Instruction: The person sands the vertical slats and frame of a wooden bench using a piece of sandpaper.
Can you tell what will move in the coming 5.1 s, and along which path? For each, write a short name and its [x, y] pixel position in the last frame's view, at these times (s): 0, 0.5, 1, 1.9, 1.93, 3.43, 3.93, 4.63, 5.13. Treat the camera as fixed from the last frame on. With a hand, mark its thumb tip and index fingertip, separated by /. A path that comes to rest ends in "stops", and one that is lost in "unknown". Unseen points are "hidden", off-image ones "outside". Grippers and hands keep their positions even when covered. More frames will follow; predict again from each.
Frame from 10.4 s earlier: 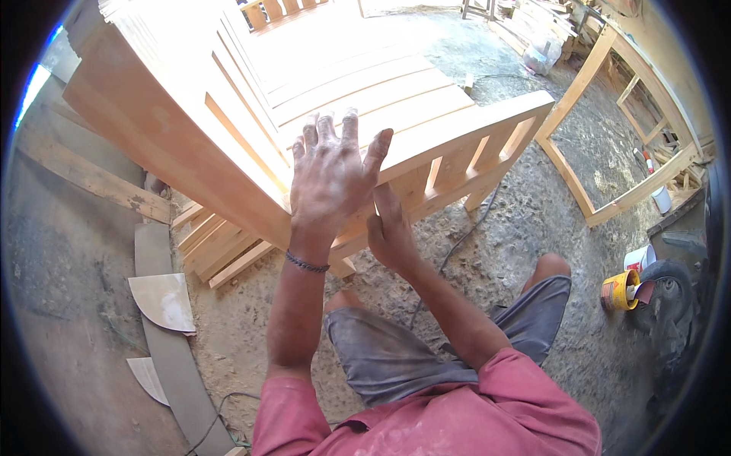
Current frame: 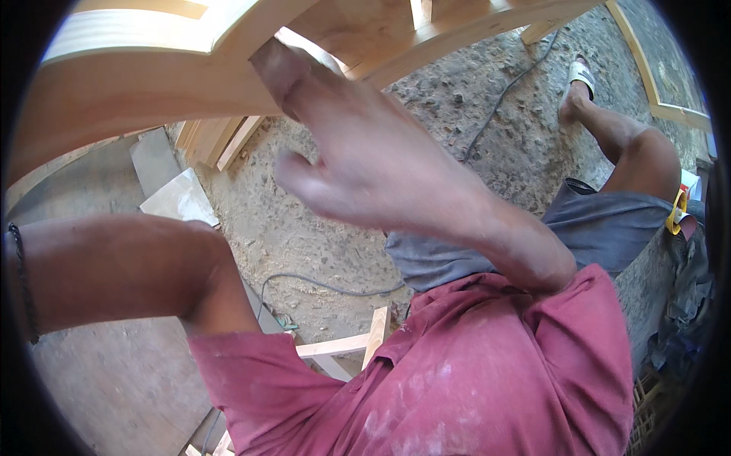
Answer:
reddish-brown piece of sandpaper: [278, 66] [273, 67] [435, 205] [319, 60] [318, 53] [321, 72] [319, 65] stops
right hand: [294, 141]/[263, 50] [256, 117]/[253, 51] [481, 227]/[454, 211] unknown

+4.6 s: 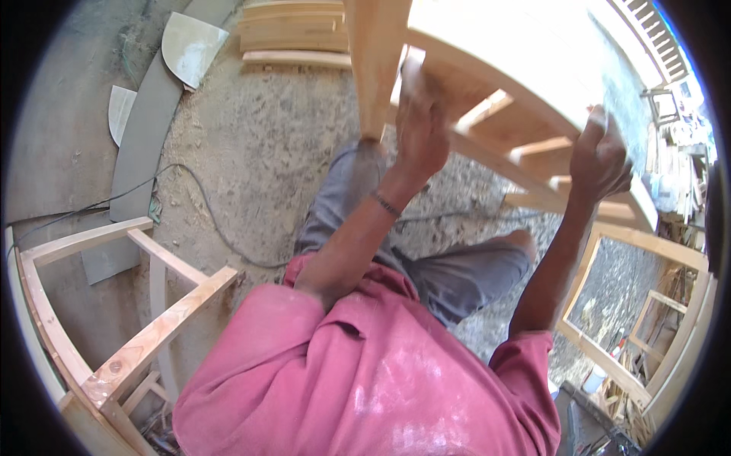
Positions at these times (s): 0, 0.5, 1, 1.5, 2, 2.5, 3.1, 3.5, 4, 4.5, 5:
reddish-brown piece of sandpaper: [410, 78] [407, 80] [395, 90] [389, 89] [380, 87] [377, 86] [381, 78] [370, 74] [372, 71] [383, 74] [375, 80]
left hand: [443, 98]/[426, 62] [434, 102]/[432, 75] [405, 95]/[413, 75] [400, 87]/[400, 68] [391, 92]/[396, 81] [395, 93]/[397, 79] [401, 93]/[393, 70] [396, 92]/[381, 65] [402, 83]/[387, 58] [406, 87]/[394, 65] [401, 105]/[398, 75]
right hand: [598, 112]/[592, 112] [601, 109]/[594, 108] [589, 112]/[584, 122] [589, 113]/[586, 123] [585, 114]/[582, 122] [582, 109]/[581, 118] [581, 107]/[580, 120] [578, 106]/[579, 115] [578, 109]/[580, 119] [581, 113]/[582, 124] [581, 104]/[581, 115]

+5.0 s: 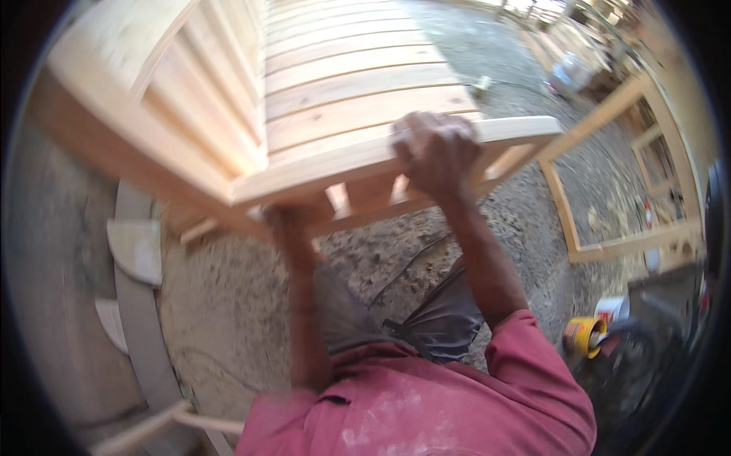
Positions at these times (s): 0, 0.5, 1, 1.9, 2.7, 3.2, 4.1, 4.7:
reddish-brown piece of sandpaper: [274, 217] [283, 208] [279, 209] [351, 188] [355, 189] [353, 191] [358, 199] [360, 191]
left hand: [304, 221]/[287, 201] [301, 197]/[281, 181] [312, 218]/[296, 195] [380, 191]/[350, 170] [378, 198]/[352, 173] [380, 188]/[360, 171] [377, 205]/[353, 179] [383, 195]/[350, 177]
right hand: [402, 126]/[415, 130] [418, 125]/[426, 131] [417, 122]/[425, 130] [417, 119]/[428, 132] [418, 115]/[426, 122] [418, 118]/[430, 128] [421, 116]/[428, 122] [418, 117]/[425, 124]

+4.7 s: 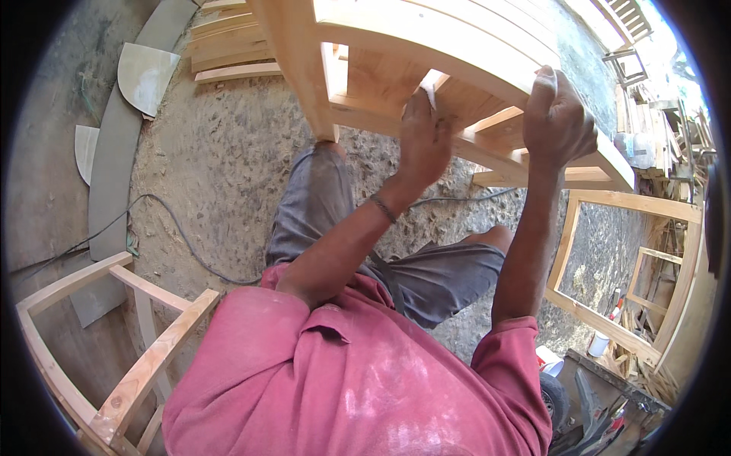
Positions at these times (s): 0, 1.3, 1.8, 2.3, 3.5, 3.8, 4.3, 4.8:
reddish-brown piece of sandpaper: [428, 100] [424, 98] [431, 87] [432, 86] [412, 114] [471, 199] [469, 225] [464, 216]
left hand: [451, 118]/[425, 80] [433, 125]/[418, 84] [445, 111]/[432, 70] [449, 111]/[431, 67] [431, 163]/[434, 131] [442, 221]/[466, 205] [467, 146]/[442, 87] [448, 109]/[427, 63]
right hand: [545, 69]/[540, 80] [542, 68]/[541, 88] [543, 68]/[542, 89] [538, 63]/[537, 79] [538, 70]/[538, 78] [538, 204]/[540, 174] [484, 224]/[476, 223] [479, 216]/[473, 215]

